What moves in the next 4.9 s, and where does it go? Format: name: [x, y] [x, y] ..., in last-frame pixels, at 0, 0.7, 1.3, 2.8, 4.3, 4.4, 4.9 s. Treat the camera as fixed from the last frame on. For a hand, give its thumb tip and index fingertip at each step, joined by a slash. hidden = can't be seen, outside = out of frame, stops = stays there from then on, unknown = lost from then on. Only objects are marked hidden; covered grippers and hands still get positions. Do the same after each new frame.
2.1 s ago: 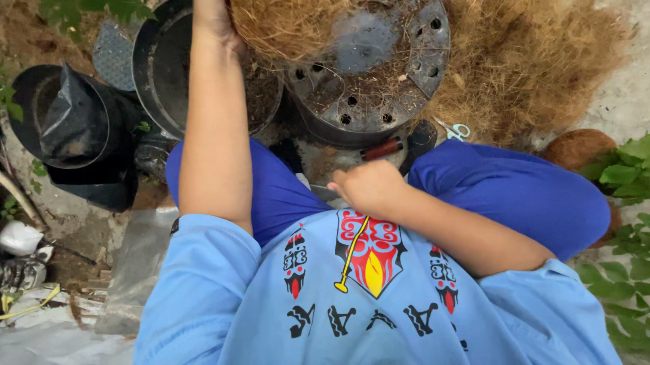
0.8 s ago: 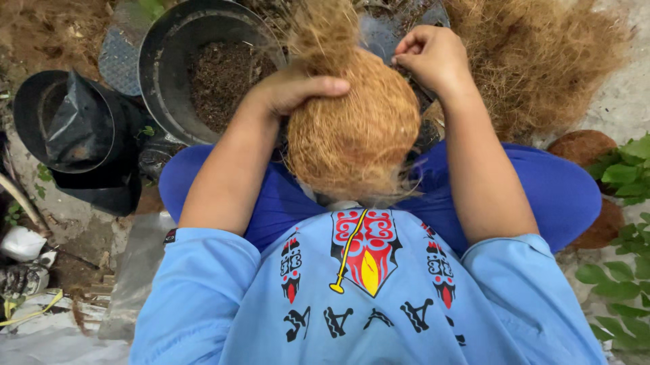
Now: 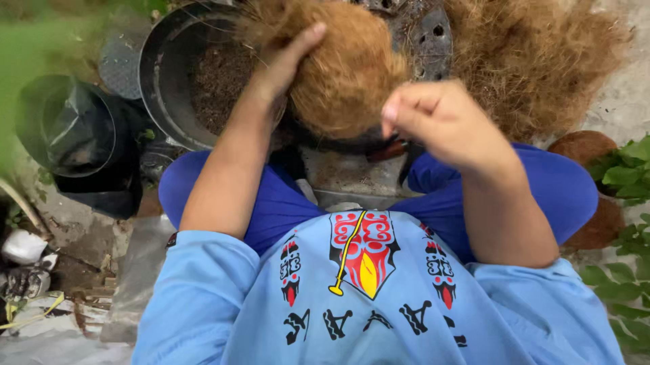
coconut fibre ball with fern plant: [340, 69] [351, 114] [343, 61] [347, 54] [340, 62] [345, 73] [344, 108]
left hand: [319, 37]/[306, 18] [332, 80]/[351, 45] [309, 23]/[304, 7] [286, 10]/[321, 10] [286, 16]/[313, 8] [297, 33]/[319, 15] [335, 85]/[335, 47]
right hand: [388, 111]/[393, 134] [375, 65]/[376, 68] [355, 119]/[361, 121] [354, 109]/[353, 105] [373, 95]/[368, 90] [375, 90]/[374, 78] [378, 46]/[391, 46]

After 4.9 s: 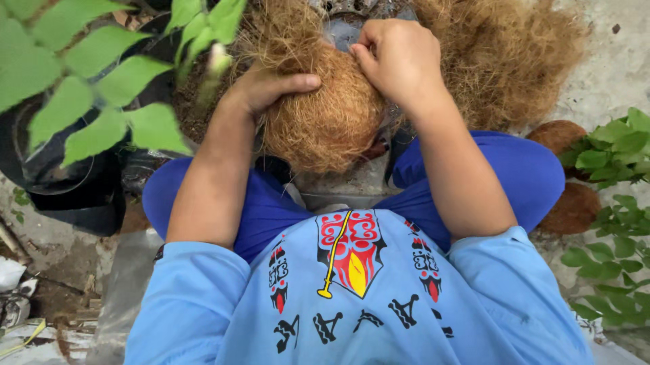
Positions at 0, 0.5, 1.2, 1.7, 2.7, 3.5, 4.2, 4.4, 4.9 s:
coconut fibre ball with fern plant: [325, 109] [312, 55] [340, 110] [320, 51] [322, 56] [337, 98] [331, 62] [330, 94] [315, 62]
left hand: [314, 87]/[312, 51] [265, 20]/[272, 4] [332, 81]/[327, 53] [280, 20]/[278, 4] [290, 24]/[277, 4] [322, 72]/[310, 39] [282, 31]/[292, 6] [293, 80]/[311, 28] [289, 41]/[273, 6]
right hand: [353, 48]/[365, 47] [322, 140]/[321, 143] [374, 29]/[380, 40] [324, 136]/[329, 147] [316, 134]/[316, 140] [378, 18]/[383, 32] [344, 90]/[336, 73] [375, 36]/[368, 31] [351, 93]/[358, 106]

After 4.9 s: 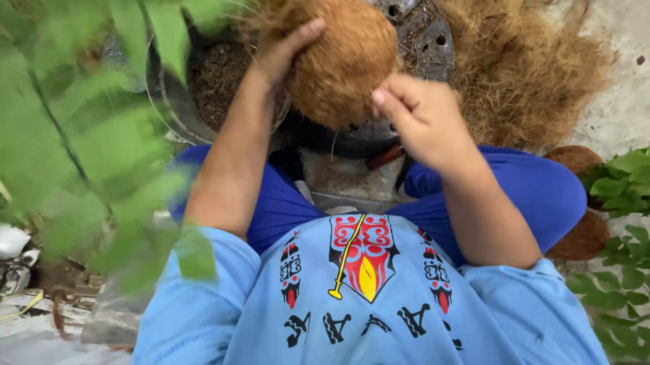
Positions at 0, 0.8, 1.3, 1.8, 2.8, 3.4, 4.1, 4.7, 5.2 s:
coconut fibre ball with fern plant: [342, 63] [349, 123] [349, 74] [344, 71] [341, 62] [365, 112] [350, 66] [353, 69] [355, 70]
left hand: [321, 39]/[306, 4] [321, 102]/[350, 65] [335, 52]/[316, 20] [302, 40]/[309, 9] [292, 20]/[298, 3] [344, 80]/[336, 48] [301, 29]/[319, 13] [346, 53]/[331, 23] [310, 33]/[318, 10]
right hand: [379, 96]/[384, 109] [370, 67]/[367, 68] [352, 116]/[354, 119] [362, 104]/[361, 87] [353, 124]/[353, 131] [391, 49]/[396, 52] [361, 98]/[353, 93] [369, 62]/[377, 68] [343, 118]/[340, 119]

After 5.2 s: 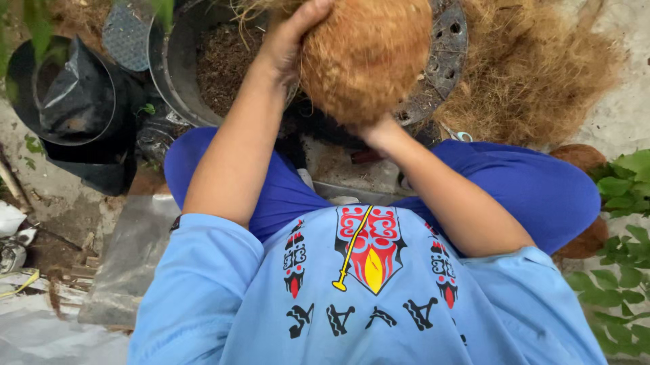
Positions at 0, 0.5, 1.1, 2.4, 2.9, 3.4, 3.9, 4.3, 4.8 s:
coconut fibre ball with fern plant: [366, 56] [376, 86] [367, 70] [374, 41] [370, 69] [363, 62] [360, 67] [367, 55] [368, 57]
left hand: [322, 14]/outside [355, 61]/[375, 19] [368, 40]/[346, 14] outside [331, 27]/[359, 6] [364, 33]/outside [368, 58]/[361, 15] [369, 27]/outside [325, 5]/[353, 5]
right hand: [349, 106]/[346, 107] [425, 24]/[429, 21] [386, 44]/[404, 32] [343, 109]/[340, 125] [399, 48]/[393, 64] [413, 20]/[418, 29] [400, 22]/[404, 28] [379, 84]/[373, 93] [371, 77]/[367, 61]

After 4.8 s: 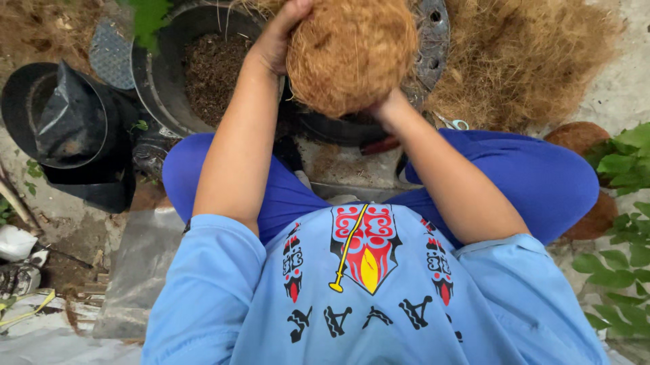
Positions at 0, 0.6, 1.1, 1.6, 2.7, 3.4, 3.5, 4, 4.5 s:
coconut fibre ball with fern plant: [351, 54] [346, 54] [345, 62] [350, 59] [340, 72] [353, 59] [361, 68] [355, 74] [352, 64]
left hand: [301, 7]/[332, 3] [332, 23]/outside [323, 32]/[317, 3] [350, 29]/[337, 5] [341, 42]/[327, 9] [337, 36]/outside [349, 42]/outside [306, 55]/[298, 27] [301, 42]/[312, 22]
right hand: [358, 73]/[353, 57] [397, 7]/[395, 24] [383, 11]/[387, 18] [361, 57]/[360, 55] [357, 33]/[364, 24] [405, 23]/[397, 23] [404, 20]/[401, 19] [399, 23]/[389, 22] [401, 18]/[376, 10]

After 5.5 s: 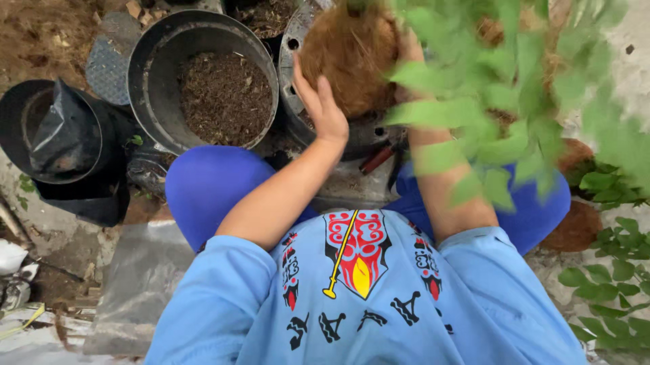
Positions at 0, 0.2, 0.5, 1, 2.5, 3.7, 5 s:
coconut fibre ball with fern plant: [350, 63] [352, 55] [349, 63] [351, 64] [356, 71] [363, 86] [354, 84]
left hand: [320, 73]/[294, 51] [297, 32]/[304, 13] [309, 29]/[318, 15] [312, 65]/[293, 38] [322, 39]/[331, 25] [334, 52]/[342, 45] [312, 47]/[323, 45]
right hand: [407, 25]/[382, 22] [417, 27]/[400, 20] [392, 40]/[393, 22] [424, 33]/[391, 23] [365, 72]/[405, 22] [343, 58]/[367, 25] [384, 43]/[384, 34]

